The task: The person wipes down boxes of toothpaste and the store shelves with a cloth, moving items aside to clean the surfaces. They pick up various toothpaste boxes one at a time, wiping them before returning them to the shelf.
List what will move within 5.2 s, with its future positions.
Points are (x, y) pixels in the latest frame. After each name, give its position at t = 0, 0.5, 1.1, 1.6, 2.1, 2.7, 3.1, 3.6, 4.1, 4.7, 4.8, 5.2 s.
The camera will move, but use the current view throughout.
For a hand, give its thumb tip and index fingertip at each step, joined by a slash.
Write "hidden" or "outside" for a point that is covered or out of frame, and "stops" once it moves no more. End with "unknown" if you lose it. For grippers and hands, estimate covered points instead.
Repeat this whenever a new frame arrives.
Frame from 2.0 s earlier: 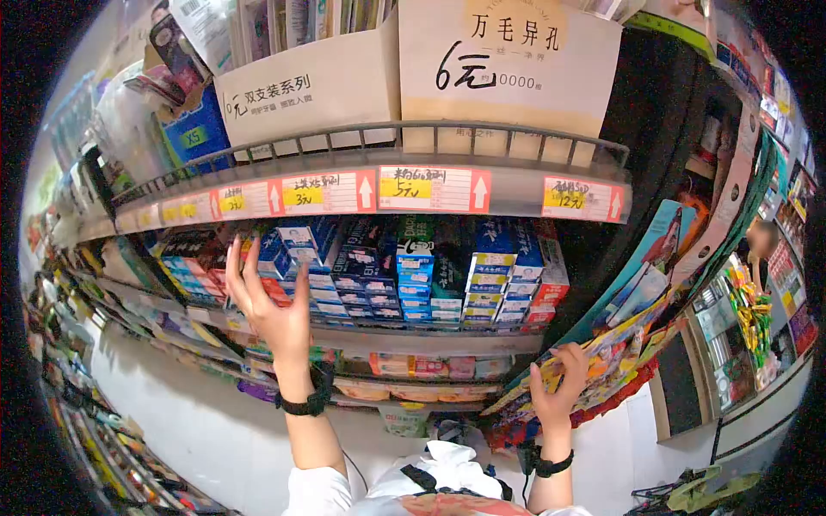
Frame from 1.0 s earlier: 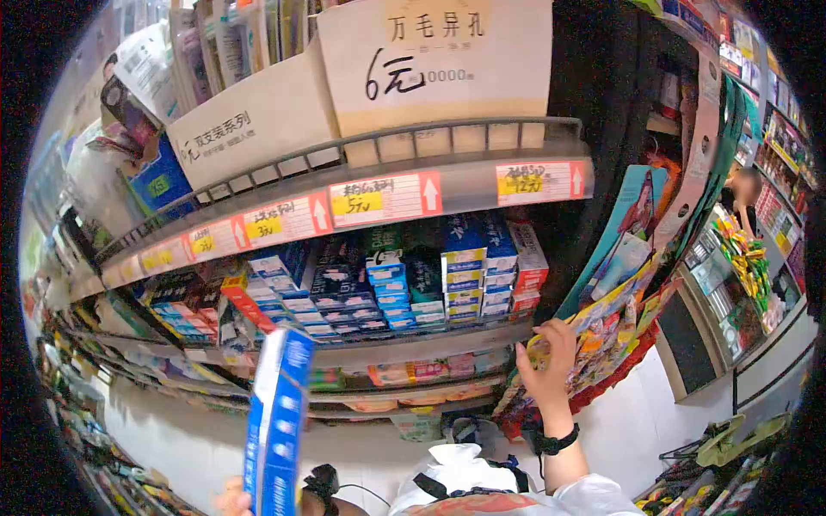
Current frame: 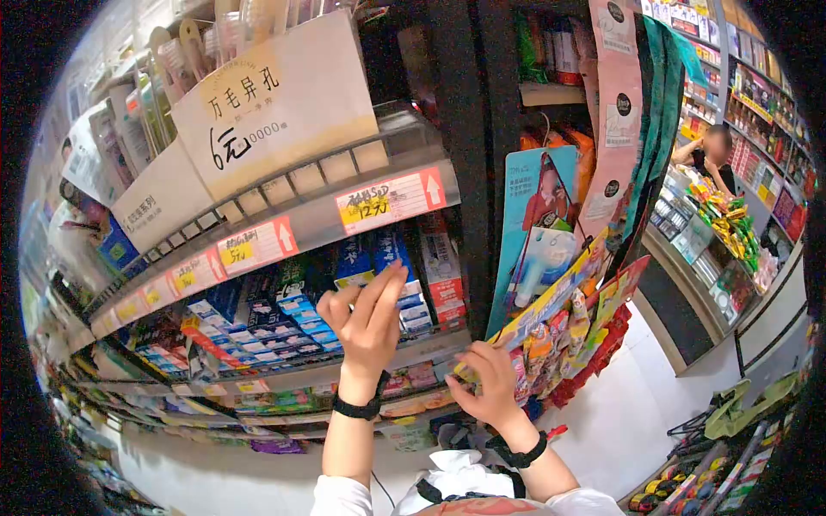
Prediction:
blue toothpaste box: (216, 302) (216, 302) (216, 302) (216, 302) (219, 303) (258, 328) (349, 270) (390, 252) stops
yellow strip of snack packets: (542, 322) (541, 321) (539, 314) (526, 334) (514, 340) (523, 331) (536, 329) (537, 320) (537, 319) (536, 318) (536, 312) (525, 333)
left hand: (389, 299)/(400, 272) (399, 282)/(392, 250) (391, 276)/(383, 246) (224, 336)/(187, 332) (220, 319)/(196, 298) (261, 379)/(229, 365) (344, 301)/(326, 272) (390, 267)/(379, 238) (389, 261)/(381, 229) (380, 308)/(356, 280) (324, 323)/(294, 303) (233, 333)/(194, 316)

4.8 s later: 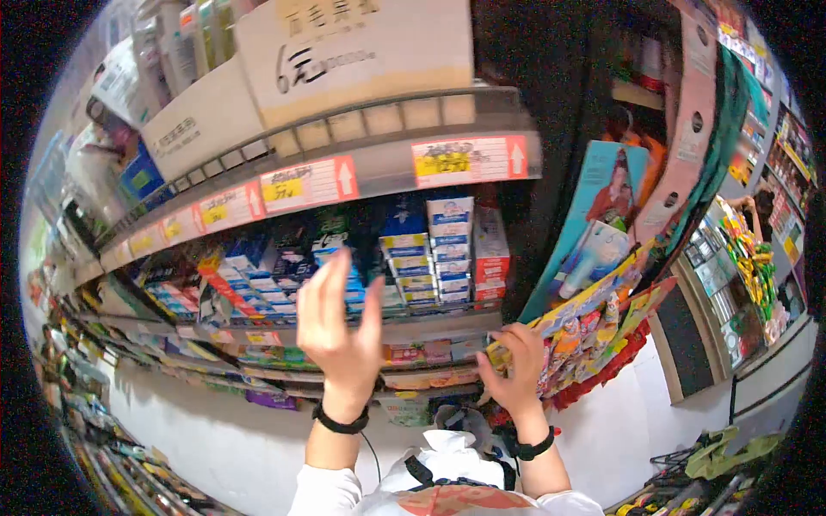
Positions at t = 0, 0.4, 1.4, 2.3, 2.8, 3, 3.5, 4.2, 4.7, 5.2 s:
blue toothpaste box: (244, 253) (243, 254) (289, 264) (421, 216) (459, 199) (452, 198) (457, 200) (449, 196) stops
left hand: (368, 281)/(342, 254) (256, 279)/(216, 256) (275, 316)/(258, 294) (399, 248)/(411, 211) (442, 223)/(458, 200) (445, 219)/(459, 203) (433, 233)/(423, 218) (445, 202)/(437, 193) (447, 201)/(439, 193) (449, 197)/(441, 190)

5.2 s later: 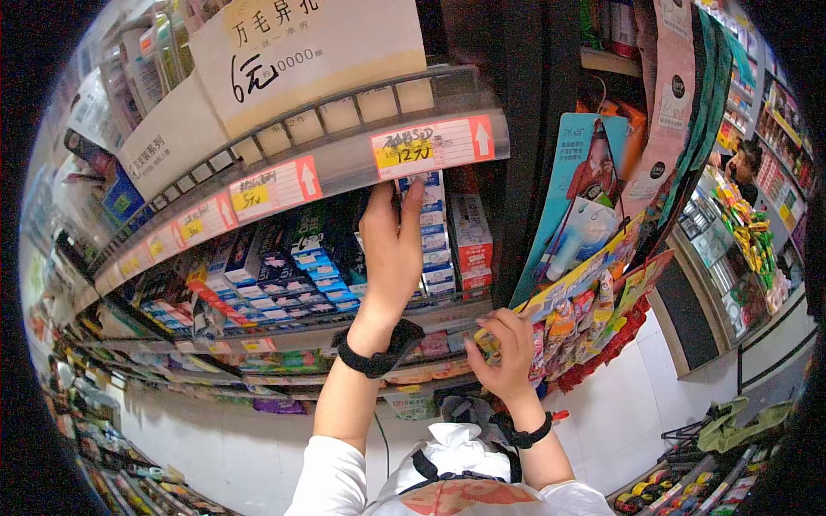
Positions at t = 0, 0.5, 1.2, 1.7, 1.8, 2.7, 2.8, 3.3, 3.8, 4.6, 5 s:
grey, white and green patterned cloth: (206, 316) (206, 316) (206, 316) (206, 316) (206, 316) (206, 311) (209, 312) (333, 401) (428, 416) (329, 357) (197, 375)
yellow strip of snack packets: (565, 292) (566, 289) (573, 291) (572, 300) (571, 299) (461, 374) stops
left hand: (418, 187)/(410, 181) (412, 186)/(407, 173) (399, 186)/(400, 171) (384, 369)/(364, 335) (342, 373)/(326, 348) (220, 337)/(196, 326) (224, 345)/(206, 337) (335, 460)/(325, 454) (410, 496)/(411, 479) (301, 463)/(297, 450) (228, 437)/(225, 430)
right hand: (472, 342)/(483, 322) (469, 344)/(482, 324) (468, 344)/(482, 323) (463, 334)/(470, 304) (458, 330)/(472, 292) (311, 390)/(292, 372) (312, 395)/(295, 375) (337, 438)/(347, 399) (421, 437)/(443, 404) (324, 374)/(326, 351) (214, 391)/(193, 370)

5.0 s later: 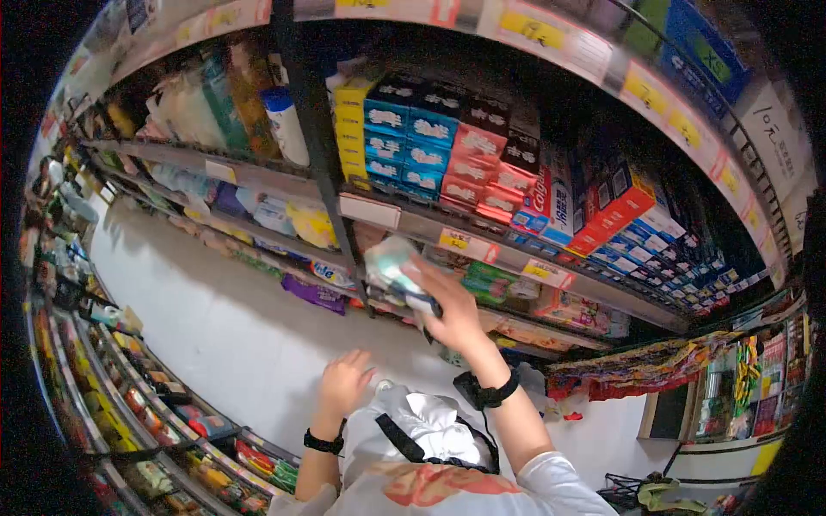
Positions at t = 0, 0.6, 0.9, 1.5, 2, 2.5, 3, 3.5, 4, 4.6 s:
grey, white and green patterned cloth: (400, 273) (388, 227) (321, 273) (565, 288) (562, 284) (561, 286) (560, 287) (561, 287) (559, 287) (567, 289)
left hand: (375, 373)/(368, 358) (368, 362)/(367, 343) (354, 355)/(354, 338) (382, 345)/(390, 315) (400, 339)/(403, 324) (381, 334)/(385, 314) (336, 173)/(301, 112) unknown
right hand: (428, 309)/(416, 268) (395, 273)/(383, 226) (362, 311)/(319, 278) (543, 314)/(571, 285) (534, 320)/(566, 285) (529, 322)/(564, 285) (531, 321)/(563, 284) (533, 318)/(565, 283) (530, 322)/(563, 286) (542, 330)/(567, 289)

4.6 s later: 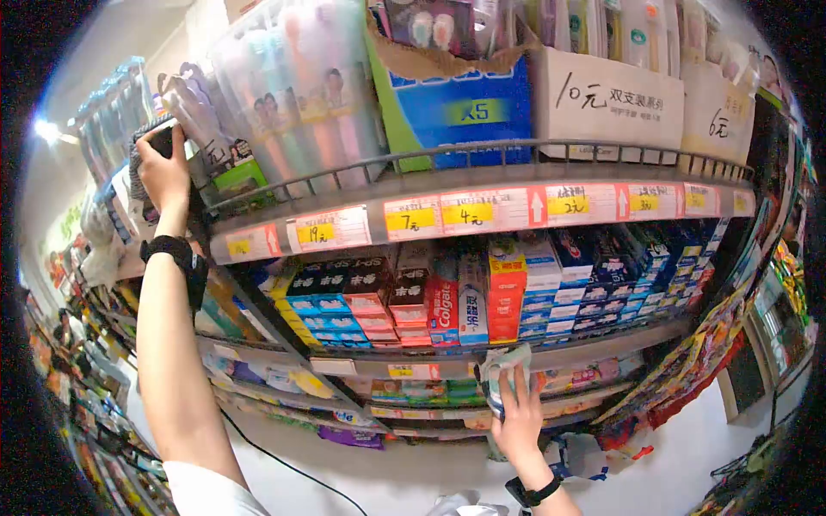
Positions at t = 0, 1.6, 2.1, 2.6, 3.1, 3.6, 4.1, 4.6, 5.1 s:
grey, white and green patterned cloth: (506, 374) (691, 231) (683, 374) hidden (485, 237) (213, 234) (285, 224) (450, 149) (223, 223)
right hand: (500, 416)/(504, 375) (674, 264)/(701, 228) (683, 401)/(682, 381) unknown

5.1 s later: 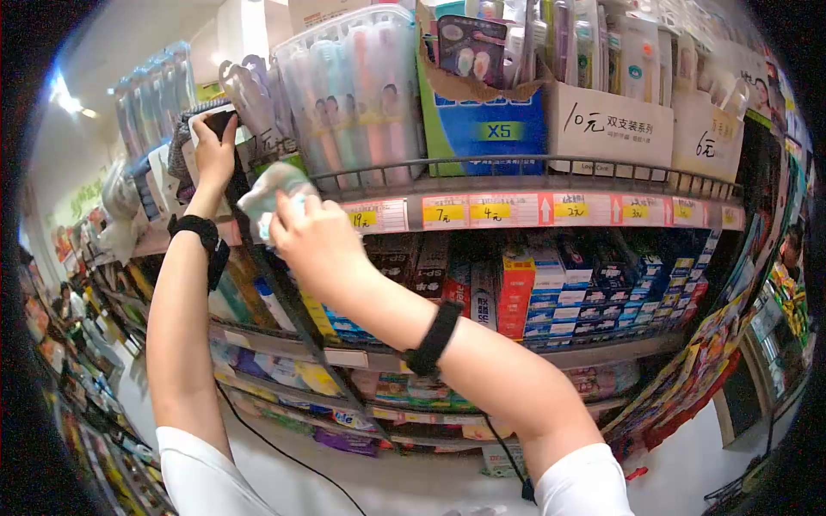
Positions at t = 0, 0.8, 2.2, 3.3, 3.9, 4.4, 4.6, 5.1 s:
grey, white and green patterned cloth: (276, 200) (697, 241) (599, 205) (726, 216) (649, 221) (453, 274) (427, 349) (471, 379)
right hand: (295, 246)/(283, 214) (695, 268)/(712, 240) (612, 258)/(619, 212) (724, 229)/(733, 215) (660, 257)/(670, 227) (488, 331)/(464, 294) (462, 388)/(437, 361) (472, 415)/(465, 382)

